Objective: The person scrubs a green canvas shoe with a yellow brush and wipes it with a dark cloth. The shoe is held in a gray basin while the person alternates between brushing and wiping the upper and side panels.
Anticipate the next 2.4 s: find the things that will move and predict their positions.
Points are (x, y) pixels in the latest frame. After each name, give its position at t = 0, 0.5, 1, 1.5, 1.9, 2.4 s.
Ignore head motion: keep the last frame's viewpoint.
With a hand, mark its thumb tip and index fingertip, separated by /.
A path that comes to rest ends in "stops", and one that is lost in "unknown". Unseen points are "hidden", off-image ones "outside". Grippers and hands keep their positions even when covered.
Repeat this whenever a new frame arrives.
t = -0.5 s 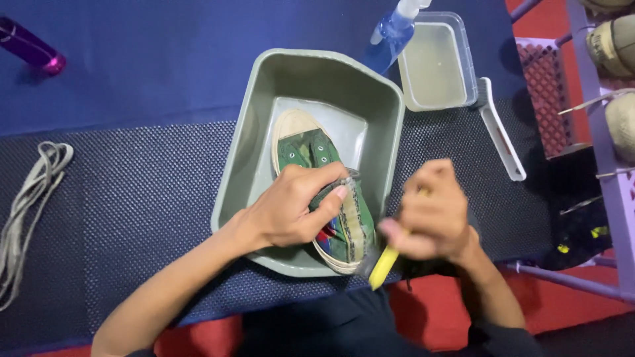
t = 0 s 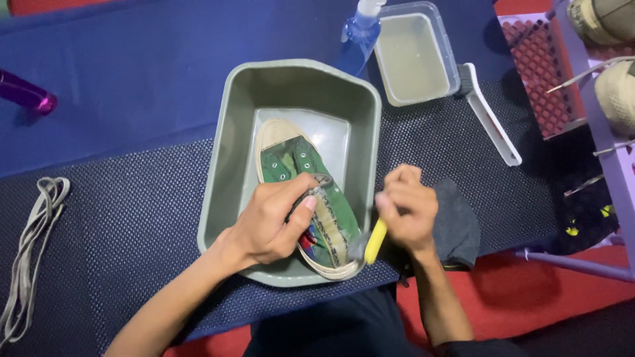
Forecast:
yellow scrub brush: (380, 230) (380, 217) (378, 230) (375, 240) (378, 226) (375, 237)
left hand: (311, 199)/(317, 205) (310, 200)/(323, 203) (308, 205)/(320, 204) (303, 209)/(315, 205) stops
right hand: (378, 193)/(389, 219) (381, 179)/(386, 211) (383, 191)/(387, 221) (376, 198)/(383, 230) (382, 185)/(388, 217) (380, 196)/(385, 229)

